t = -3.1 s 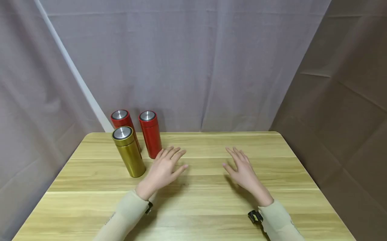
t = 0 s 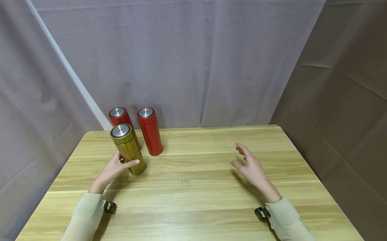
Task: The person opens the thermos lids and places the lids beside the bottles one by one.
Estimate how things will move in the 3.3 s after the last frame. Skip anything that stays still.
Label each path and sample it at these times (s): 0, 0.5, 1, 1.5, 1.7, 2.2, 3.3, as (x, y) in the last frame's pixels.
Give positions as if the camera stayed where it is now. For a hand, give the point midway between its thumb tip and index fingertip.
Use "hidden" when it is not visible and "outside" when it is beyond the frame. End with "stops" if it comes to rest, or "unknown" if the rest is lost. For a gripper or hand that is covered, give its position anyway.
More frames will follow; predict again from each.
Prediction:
gold thermos bottle: (130, 153) (130, 153) (128, 152) (129, 151) (134, 152) (148, 152) (174, 154)
gold thermos lid: (122, 133) (122, 133) (118, 132) (125, 130) (134, 130) (158, 132) (194, 141)
left hand: (142, 153) (143, 153) (139, 151) (141, 151) (145, 151) (159, 156) (182, 158)

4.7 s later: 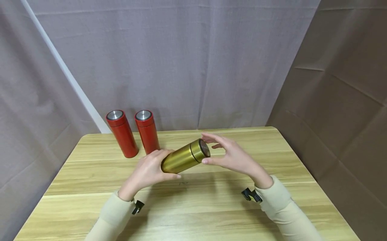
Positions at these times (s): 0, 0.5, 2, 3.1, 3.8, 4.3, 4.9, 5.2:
gold thermos bottle: (179, 161) (181, 162) (180, 171) (182, 165) (181, 169) (181, 169) (180, 165) (181, 166)
gold thermos lid: (201, 150) (204, 151) (206, 161) (205, 156) (205, 161) (205, 164) (203, 158) (204, 159)
left hand: (185, 165) (187, 166) (188, 174) (186, 170) stops
right hand: (209, 147) (207, 150) (208, 162) (211, 155) (212, 161) (212, 164) (212, 156) (212, 157)

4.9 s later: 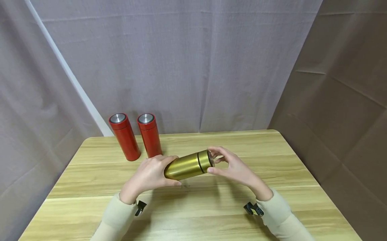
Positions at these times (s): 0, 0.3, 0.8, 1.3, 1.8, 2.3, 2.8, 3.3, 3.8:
gold thermos lid: (206, 161) (207, 162) (206, 164) (207, 166) (206, 166) (207, 168) stops
right hand: (214, 158) (214, 160) (212, 163) (214, 164) (214, 163) (214, 166) (214, 168) (214, 169) (212, 166)

